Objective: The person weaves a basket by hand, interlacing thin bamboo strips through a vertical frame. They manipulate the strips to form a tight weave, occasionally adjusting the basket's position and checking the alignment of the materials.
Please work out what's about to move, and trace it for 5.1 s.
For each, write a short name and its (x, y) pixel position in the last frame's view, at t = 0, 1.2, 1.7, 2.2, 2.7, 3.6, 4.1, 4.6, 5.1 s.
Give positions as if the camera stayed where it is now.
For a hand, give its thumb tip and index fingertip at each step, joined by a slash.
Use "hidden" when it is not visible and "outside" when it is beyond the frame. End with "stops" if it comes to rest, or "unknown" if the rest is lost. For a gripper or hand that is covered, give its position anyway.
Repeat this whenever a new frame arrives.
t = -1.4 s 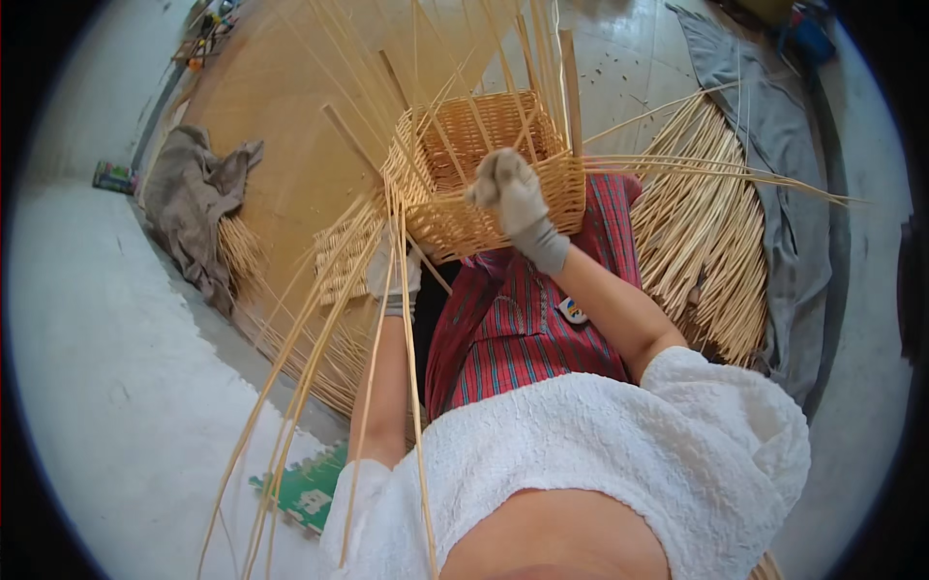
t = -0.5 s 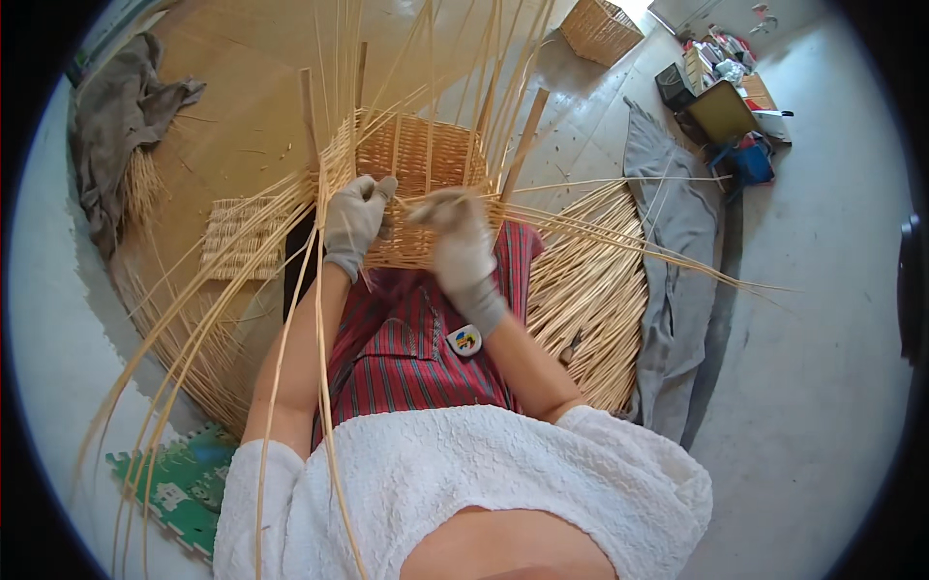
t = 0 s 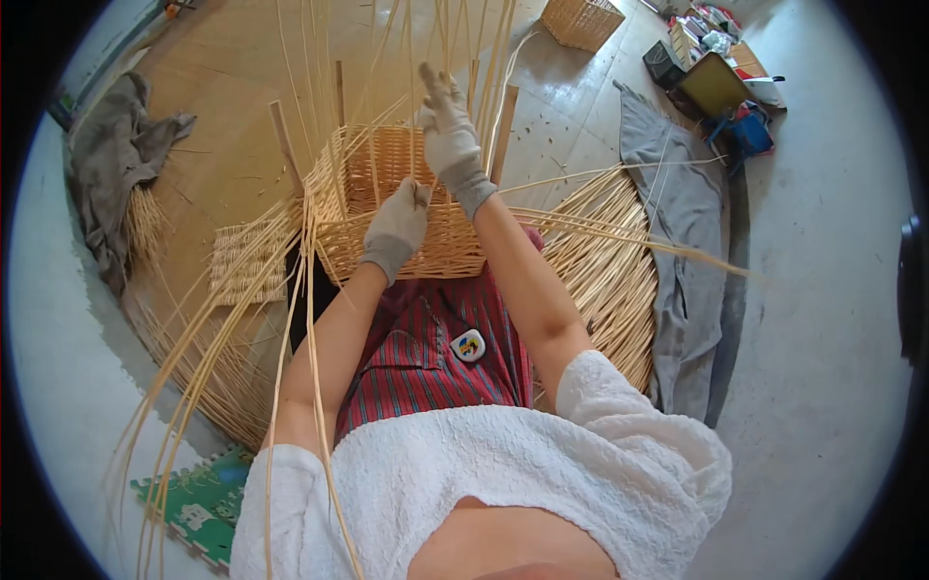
partly woven wicker basket with upright stakes: (399, 200) (377, 203) (387, 204) (399, 206) (395, 206) stops
left hand: (424, 193)/(413, 197) (313, 248)/(276, 197) (337, 248)/(303, 234) (344, 215)/(316, 200) (316, 242)/(311, 237) (445, 188)/(440, 182) (450, 224)/(435, 188) (446, 128)/(449, 117) (322, 272)/(308, 253)
right hand: (439, 119)/(438, 77) (351, 399)/(365, 373) (446, 202)/(439, 189) (353, 121)/(339, 100) (475, 209)/(468, 203) (510, 149)/(524, 116) (454, 241)/(447, 212) (461, 182)/(483, 178) (405, 185)/(413, 150)

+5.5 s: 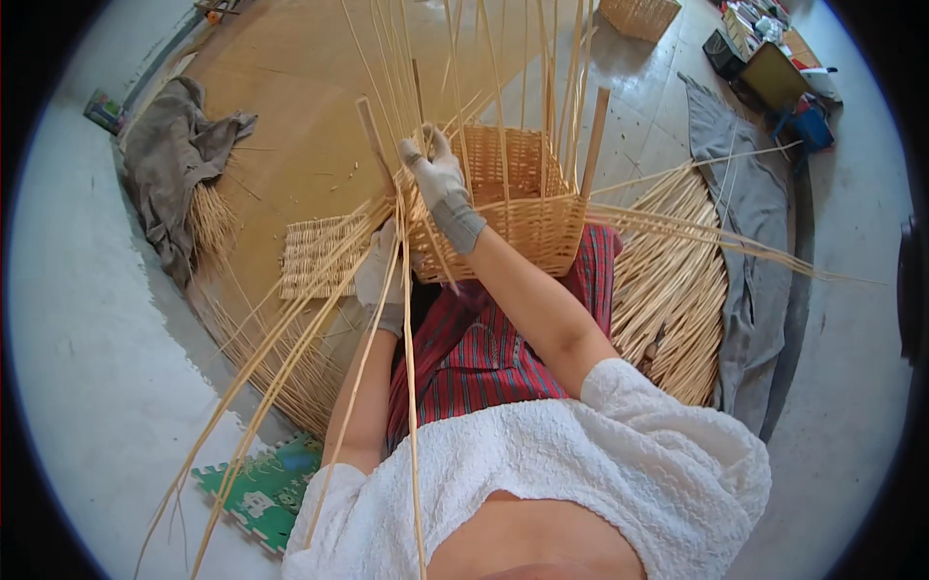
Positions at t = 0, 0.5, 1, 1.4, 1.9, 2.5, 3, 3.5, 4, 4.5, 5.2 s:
left hand: (402, 244)/(394, 225) (412, 252)/(395, 220) (430, 248)/(396, 221) (446, 201)/(450, 185) (464, 189)/(459, 212) (513, 187)/(501, 189) (420, 245)/(408, 230) (379, 273)/(386, 251) (402, 226)/(392, 190) (432, 219)/(403, 177) (422, 225)/(401, 209)
right hand: (399, 145)/(430, 133) (393, 147)/(414, 128) (486, 202)/(474, 214) (513, 194)/(509, 179) (564, 195)/(546, 198) (545, 111)/(554, 63) (545, 212)/(548, 187) (373, 319)/(351, 288) (405, 343)/(421, 334) (607, 201)/(588, 198) (540, 194)/(541, 183)

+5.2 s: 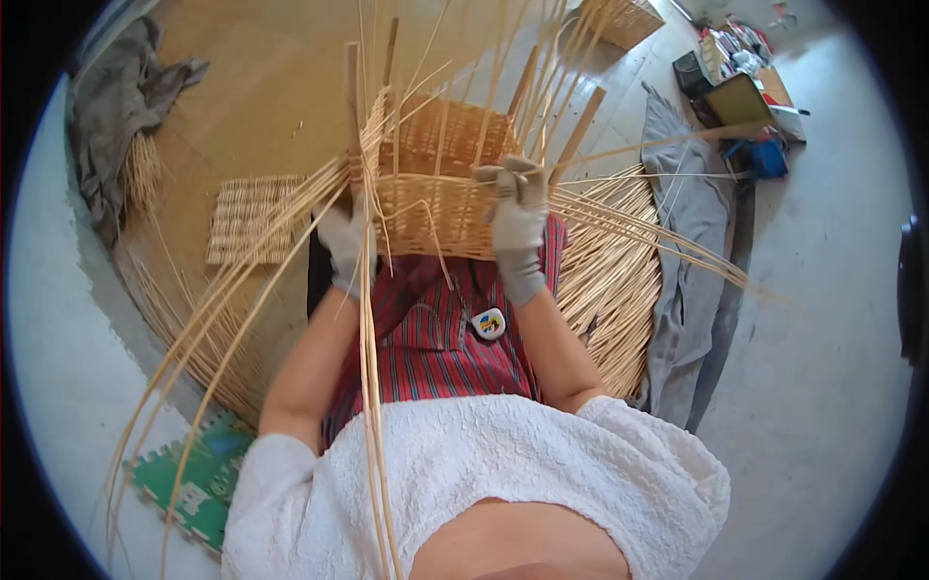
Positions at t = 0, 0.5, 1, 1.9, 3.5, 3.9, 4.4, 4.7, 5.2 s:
left hand: (370, 192)/(348, 172) (444, 170)/(433, 178) (495, 211)/(518, 172) (319, 207)/(324, 213) (377, 201)/(372, 197) (339, 214)/(331, 186) (387, 174)/(369, 139) (376, 166)/(355, 137) (436, 173)/(424, 174)
right hand: (502, 173)/(504, 162) (528, 141)/(545, 113) (557, 168)/(572, 143) (413, 178)/(406, 147) (485, 192)/(516, 146) (327, 293)/(331, 274) (497, 167)/(488, 153) (439, 106)/(464, 64) (504, 186)/(515, 171)

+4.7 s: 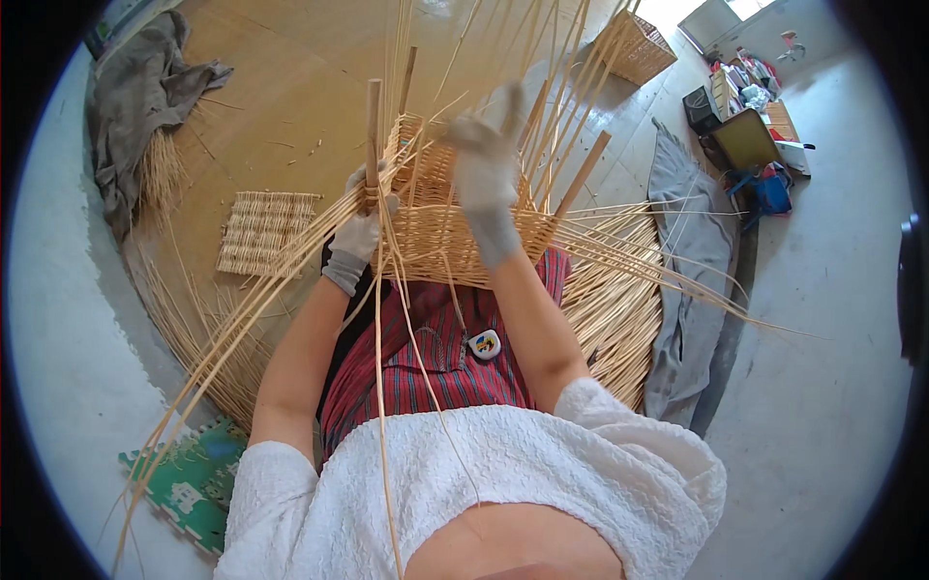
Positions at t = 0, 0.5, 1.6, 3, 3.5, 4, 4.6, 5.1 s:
left hand: (396, 196)/(378, 165) (453, 207)/(442, 207) (523, 196)/(510, 202) (373, 243)/(365, 218) (358, 239)/(351, 209) (375, 245)/(363, 210) (424, 189)/(425, 181) (457, 183)/(447, 169)
right hand: (462, 144)/(488, 105) (516, 224)/(527, 210) (593, 138)/(620, 110) (440, 164)/(476, 118) (400, 123)/(406, 112) (507, 198)/(488, 197) (495, 165)/(502, 142) (563, 219)/(562, 211)

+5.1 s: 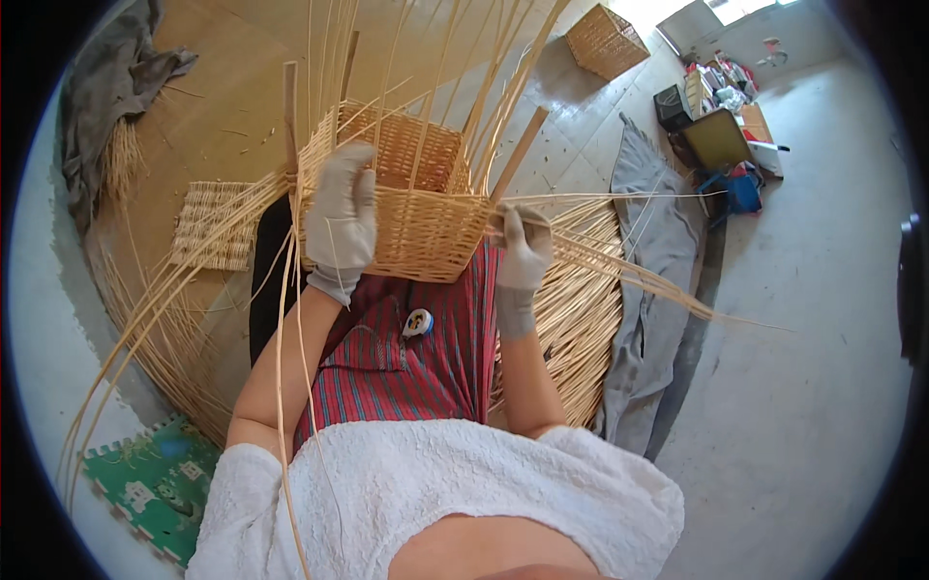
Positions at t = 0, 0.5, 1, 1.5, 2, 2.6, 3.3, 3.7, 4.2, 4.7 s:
left hand: (385, 169)/(375, 153) (422, 179)/(408, 176) (290, 217)/(282, 212) (309, 207)/(320, 164) (324, 193)/(314, 165) (389, 176)/(385, 187) (404, 147)/(383, 130) (463, 184)/(455, 190) (299, 197)/(288, 192) (327, 233)/(339, 203)
right hand: (505, 207)/(504, 199) (506, 231)/(520, 197) (356, 271)/(352, 245) (347, 281)/(343, 275) (360, 116)/(350, 71) (450, 203)/(458, 188) (497, 207)/(507, 194) (532, 143)/(564, 111) (371, 251)/(362, 233) (419, 196)/(412, 186)

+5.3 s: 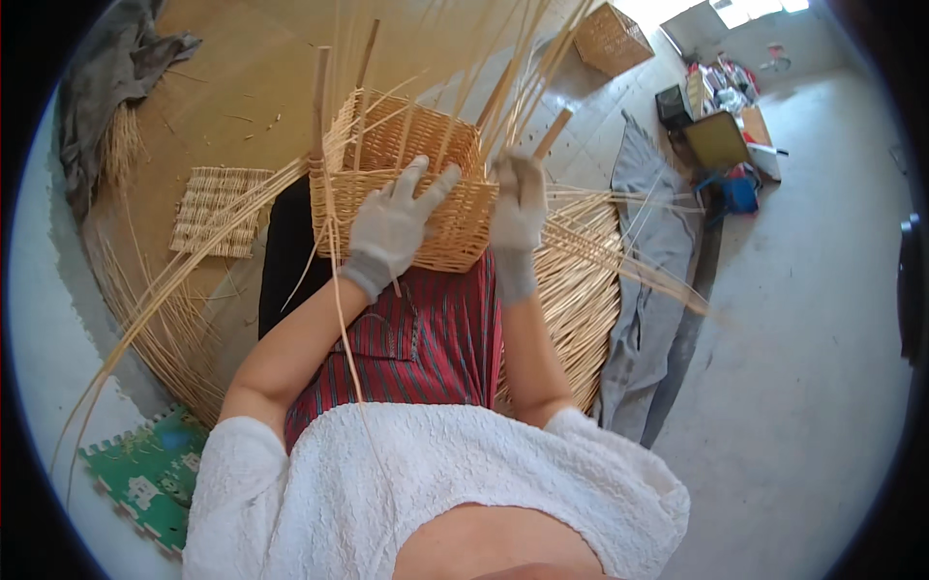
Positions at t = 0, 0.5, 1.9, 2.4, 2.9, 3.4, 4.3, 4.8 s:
left hand: (420, 216)/(439, 162) (407, 209)/(409, 182) (371, 205)/(368, 168) (452, 210)/(481, 170) (475, 206)/(489, 184) (543, 144)/(555, 115) (324, 208)/(319, 177) (322, 206)/(315, 174)
right hand: (499, 167)/(516, 134) (497, 229)/(495, 205) (478, 190)/(476, 182) (528, 174)/(555, 150) (494, 222)/(505, 179) (507, 178)/(521, 180) (357, 100)/(355, 93) (455, 169)/(438, 162)

